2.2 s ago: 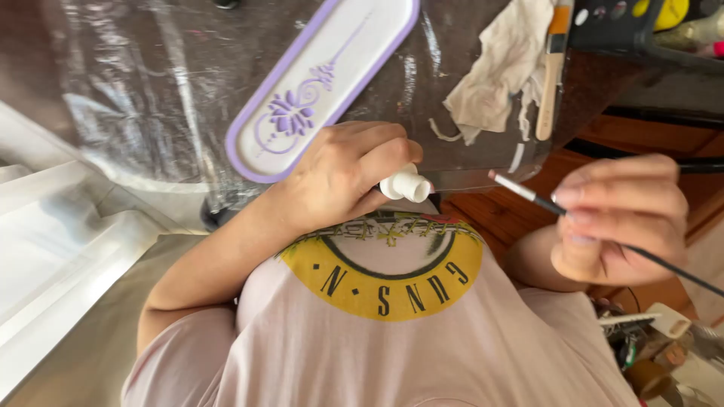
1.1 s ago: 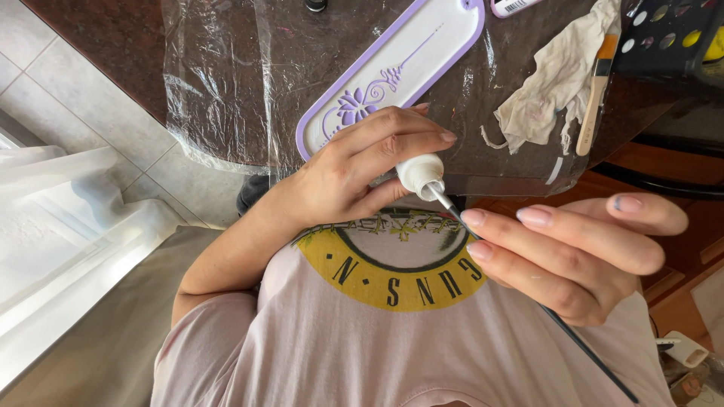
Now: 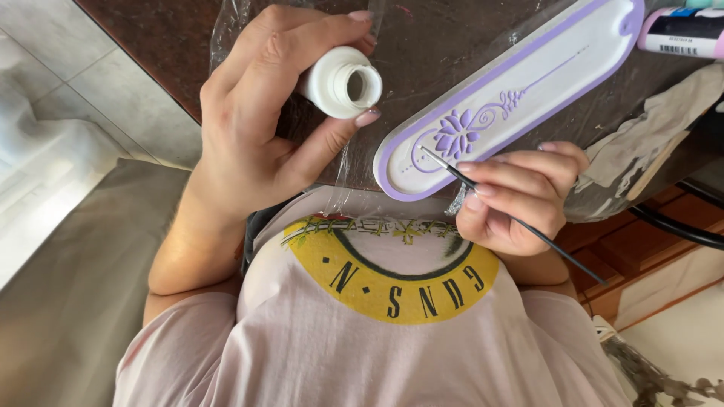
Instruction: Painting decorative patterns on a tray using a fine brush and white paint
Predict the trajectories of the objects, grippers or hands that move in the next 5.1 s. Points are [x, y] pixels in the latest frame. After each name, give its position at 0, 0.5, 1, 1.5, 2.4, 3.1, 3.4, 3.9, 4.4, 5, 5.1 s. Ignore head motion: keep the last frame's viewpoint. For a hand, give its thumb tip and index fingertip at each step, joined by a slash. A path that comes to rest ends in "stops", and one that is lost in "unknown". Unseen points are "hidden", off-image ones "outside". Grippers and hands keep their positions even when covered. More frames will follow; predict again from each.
white paint bottle with black label: [337, 81] [329, 73] [331, 70] [328, 68] [321, 67] [317, 69] [322, 71] stops
fine black-handled paintbrush: [509, 214] [498, 206] [492, 201] [510, 193] [481, 224] [481, 228] [486, 232] [513, 192] [516, 179] stops
left hand: [375, 103]/[359, 30] [365, 97]/[353, 19] [365, 91]/[354, 20] [364, 90]/[346, 16] [356, 90]/[340, 15] [357, 90]/[339, 20] [355, 95]/[342, 16] [355, 92]/[342, 19] [357, 94]/[348, 25] [355, 93]/[342, 27] [354, 95]/[343, 30]
right hand: [478, 194]/[487, 192] [469, 185]/[474, 184] [467, 180]/[472, 181] [484, 170]/[490, 168] [453, 202]/[455, 205] [450, 204]/[450, 210] [452, 204]/[453, 209] [481, 197]/[479, 188] [460, 169]/[476, 171] [462, 166]/[475, 169] [466, 167]/[484, 170]

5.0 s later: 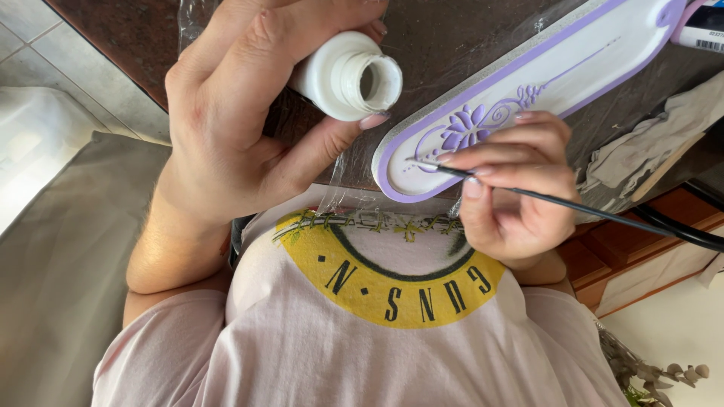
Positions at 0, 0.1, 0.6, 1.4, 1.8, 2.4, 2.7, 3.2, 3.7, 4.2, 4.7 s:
fine black-handled paintbrush: [537, 196] [538, 196] [541, 199] [476, 267] [458, 256] [460, 263] [466, 266] [469, 263] [478, 264] [487, 260] [491, 264]
right hand: [479, 175]/[492, 179] [483, 177]/[503, 181] [482, 179]/[502, 180] [453, 237]/[458, 240] [440, 236]/[439, 233] [442, 240]/[441, 237] [443, 242]/[447, 240] [446, 241]/[450, 239] [449, 237]/[457, 238] [459, 234]/[468, 233] [462, 235]/[471, 236]

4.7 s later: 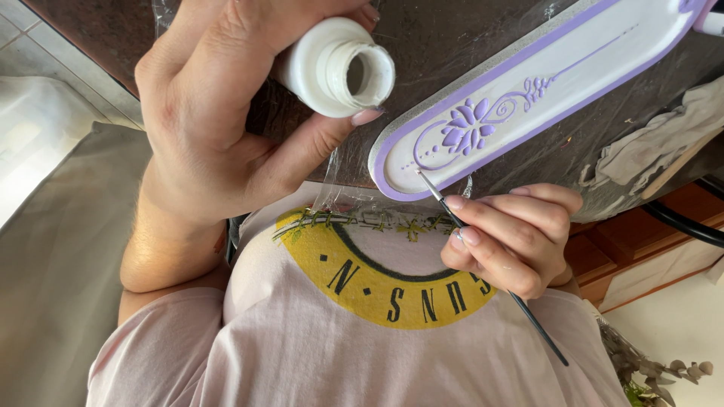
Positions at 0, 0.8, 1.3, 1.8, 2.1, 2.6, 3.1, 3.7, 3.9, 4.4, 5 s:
white paint bottle with black label: [328, 66] [327, 66] [322, 70] [327, 68] [327, 68] [327, 68] [334, 70] [329, 80] [327, 81] [320, 88] [369, 138]
fine black-handled paintbrush: [492, 267] [495, 238] [489, 240] [490, 240] [498, 246] [500, 247] [509, 263] [492, 267] [493, 269] [498, 272] [642, 241]
left hand: [374, 96]/[352, 20] [369, 92]/[347, 20] [360, 83]/[341, 11] [370, 83]/[347, 21] [368, 85]/[345, 25] [370, 88]/[346, 26] [373, 92]/[352, 27] [346, 104]/[355, 22] [347, 102]/[350, 24] [339, 102]/[348, 23] [387, 133]/[416, 64]
right hand: [463, 236]/[471, 238] [467, 228]/[482, 222] [462, 224]/[475, 219] [462, 223]/[474, 219] [469, 226]/[486, 224] [471, 229]/[486, 226] [474, 232]/[459, 215] [459, 225]/[442, 215] [456, 230]/[441, 218] [460, 229]/[442, 215] [660, 252]/[644, 225]

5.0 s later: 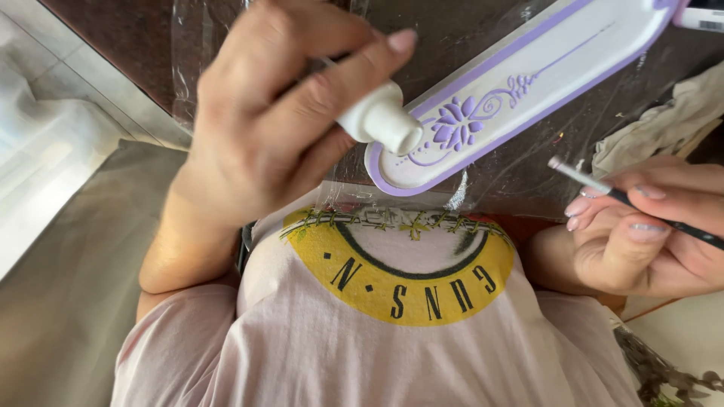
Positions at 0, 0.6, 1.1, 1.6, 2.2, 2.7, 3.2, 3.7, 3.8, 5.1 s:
white paint bottle with black label: [362, 107] [380, 157] [346, 200] [350, 176] [347, 160] [305, 112] [296, 108] [295, 111] [302, 119] [299, 46]
fine black-handled paintbrush: [643, 207] [644, 255] [645, 290] [590, 386] [691, 304] [552, 197] [514, 211] [508, 215] [530, 211] [564, 110]
black bottle cap: hidden hidden [481, 13] [481, 13] [481, 13] hidden hidden hidden hidden [488, 116]
left hand: [377, 101]/[400, 37] [392, 198]/[412, 96] [355, 235]/[405, 176] [378, 220]/[407, 127] [383, 203]/[407, 102] [363, 153]/[345, 39] [329, 137]/[337, 32] [333, 141]/[338, 30] [326, 149]/[348, 40] [325, 66]/[284, 16]
right hand: [660, 215]/[644, 192] [614, 266]/[613, 214] [657, 317]/[649, 291] [523, 316]/[511, 313] outside [512, 179]/[545, 184] [472, 190]/[501, 194] [464, 195]/[491, 197] [486, 184]/[518, 191] [479, 133]/[526, 147]

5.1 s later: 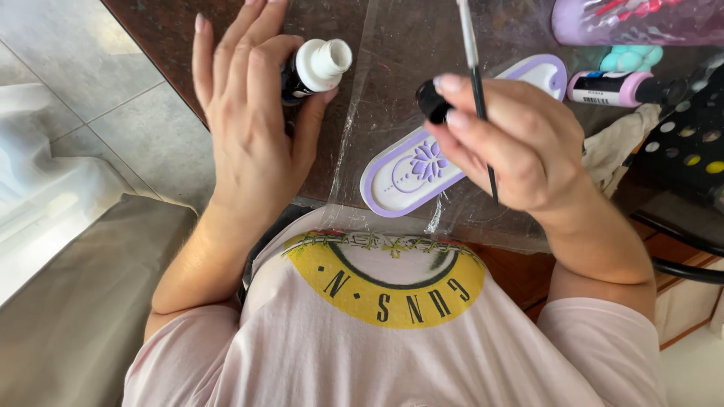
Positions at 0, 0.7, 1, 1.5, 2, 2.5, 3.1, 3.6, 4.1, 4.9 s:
white paint bottle with black label: [310, 69] [285, 64] stops
fine black-handled paintbrush: [478, 96] [488, 140] [456, 192] [498, 290] [462, 289] [462, 289] [547, 198] [464, 210] [456, 218] [451, 224]
black bottle cap: [433, 102] [433, 149] [408, 192] [402, 186] [400, 188] [401, 189] [362, 154] [357, 157] stops
left hand: [328, 77]/[301, 50] [350, 179]/[313, 169] [389, 207]/[404, 166] [386, 195]/[410, 159] [381, 198]/[407, 162] [383, 199]/[408, 165] [345, 164]/[357, 129] [336, 168]/[353, 131] stops
right hand: [432, 123]/[457, 116] [432, 173]/[469, 163] [409, 213]/[440, 207] [484, 310]/[474, 265] [441, 299]/[433, 261] [441, 300]/[435, 261] [504, 180]/[537, 189] [427, 183]/[452, 192] [418, 190]/[435, 195] [412, 199]/[430, 201]

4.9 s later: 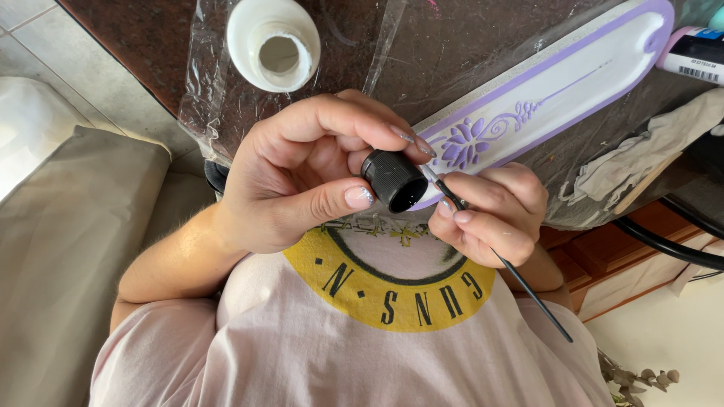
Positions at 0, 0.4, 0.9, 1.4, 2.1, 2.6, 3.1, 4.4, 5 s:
fine black-handled paintbrush: [493, 251] [496, 249] [503, 251] [506, 243] [507, 233] [497, 254] stops
right hand: [446, 209]/[470, 217] [445, 204]/[473, 214] [452, 209]/[479, 217] [455, 194]/[479, 204] [465, 190]/[491, 206] [445, 211]/[472, 219] [444, 213]/[472, 220] stops

